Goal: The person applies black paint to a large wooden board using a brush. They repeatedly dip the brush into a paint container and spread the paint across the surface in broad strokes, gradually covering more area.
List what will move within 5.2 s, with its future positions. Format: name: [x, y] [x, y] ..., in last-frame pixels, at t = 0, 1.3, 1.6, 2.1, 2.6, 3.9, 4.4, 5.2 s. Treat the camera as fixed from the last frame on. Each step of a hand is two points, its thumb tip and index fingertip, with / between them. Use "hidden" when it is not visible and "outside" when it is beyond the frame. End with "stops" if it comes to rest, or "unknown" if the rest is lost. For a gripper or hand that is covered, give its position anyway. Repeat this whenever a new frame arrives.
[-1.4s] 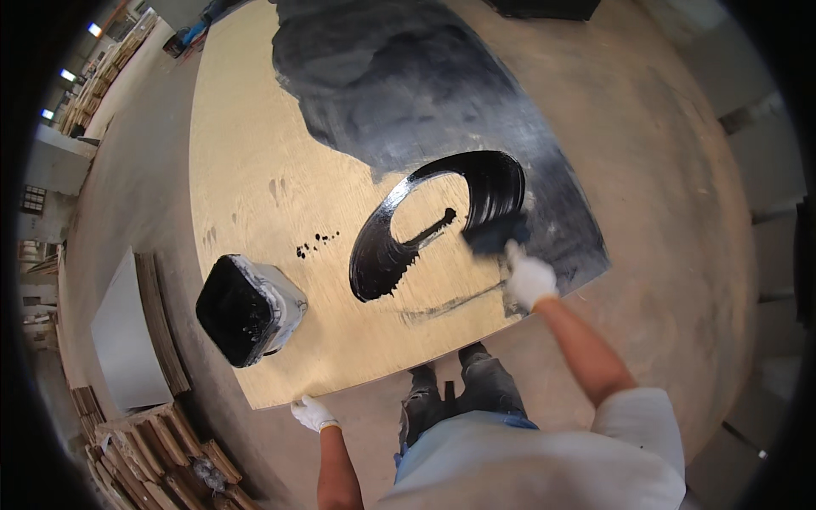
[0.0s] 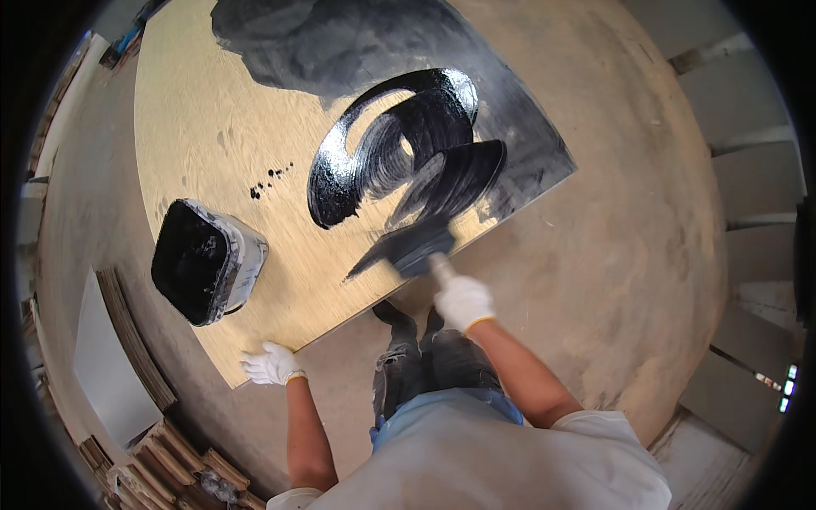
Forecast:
wide black paint brush: [420, 249] [355, 310] [402, 282] [443, 255] [358, 321] [290, 358] [304, 355] [227, 328]
left hand: [261, 344]/[241, 354] [351, 443]/[336, 439] [319, 415]/[317, 407] [303, 418]/[304, 413] [312, 426]/[313, 422] [310, 421]/[314, 415] [310, 418]/[312, 412] [321, 432]/[325, 427]
right hand: [445, 292]/[439, 256] [379, 342]/[369, 313] [423, 324]/[417, 286] [459, 294]/[457, 256] [383, 363]/[375, 324] [314, 395]/[305, 358] [327, 388]/[315, 353] [249, 342]/[235, 318]

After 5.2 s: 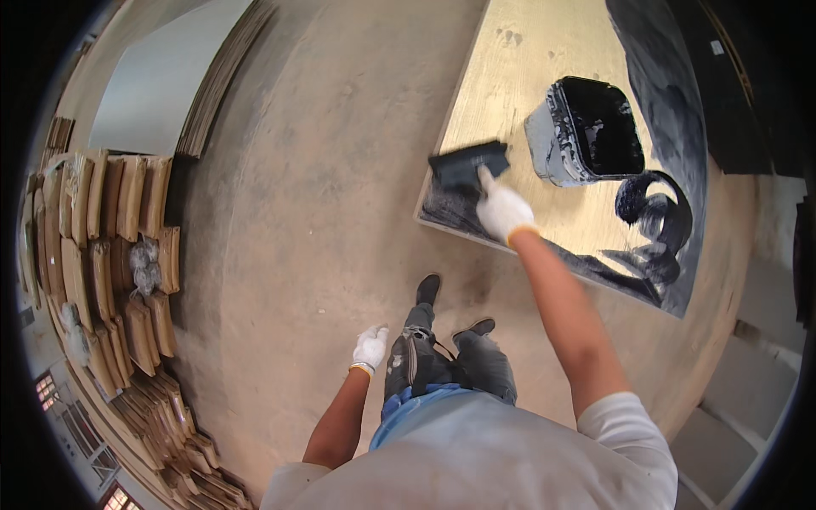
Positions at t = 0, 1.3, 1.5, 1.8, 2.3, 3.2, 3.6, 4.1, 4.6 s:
wide black paint brush: [471, 168] [527, 207] [573, 231] [616, 263] [661, 253] [684, 221] [685, 207] [654, 188] [643, 184]
square bucket of black paint: [584, 131] [584, 131] [584, 131] [580, 121] [602, 95] stops
left hand: [384, 328]/[382, 326] [473, 228]/[474, 227] [538, 163]/[546, 175] [546, 132]/[547, 137] [576, 94]/[578, 108] [494, 291]/[483, 291] [505, 301]/[496, 304] [475, 286]/[468, 289] [500, 281]/[492, 274]
right hand: [486, 202]/[486, 171] [536, 248]/[534, 217] [585, 269]/[580, 242] [611, 299]/[617, 273] [655, 278]/[662, 258] [687, 244]/[686, 226] [689, 228]/[687, 209] [664, 217]/[656, 198] [652, 204]/[643, 193]

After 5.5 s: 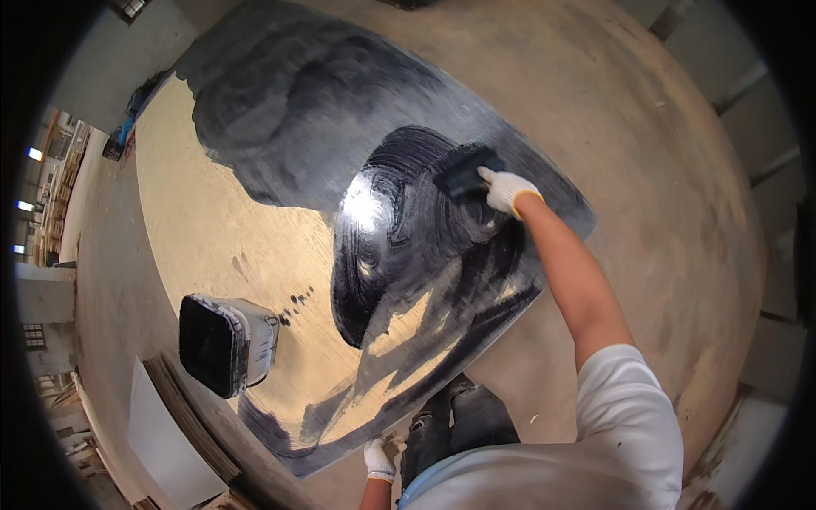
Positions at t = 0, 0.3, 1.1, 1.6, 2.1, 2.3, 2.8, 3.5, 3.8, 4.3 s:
wide black paint brush: [469, 175] [504, 198] [532, 215] [527, 286] [503, 317] [497, 297] [535, 266] [451, 199] [445, 98] [442, 95]
left hand: [382, 439]/[384, 430] [377, 451]/[376, 442] [404, 450]/[409, 452] [441, 427]/[444, 429] [455, 446]/[455, 446] [457, 453]/[457, 453] [453, 437]/[454, 436] [498, 411]/[502, 414] [506, 406]/[509, 410] [506, 398]/[508, 402]
right hand: [497, 195]/[482, 171] [526, 225]/[517, 199] [553, 241]/[541, 214] [554, 318]/[539, 291] [535, 343]/[515, 316] [526, 310]/[514, 289] [558, 291]/[545, 261] [487, 192]/[458, 196] [475, 106]/[455, 95] [470, 101]/[452, 92]

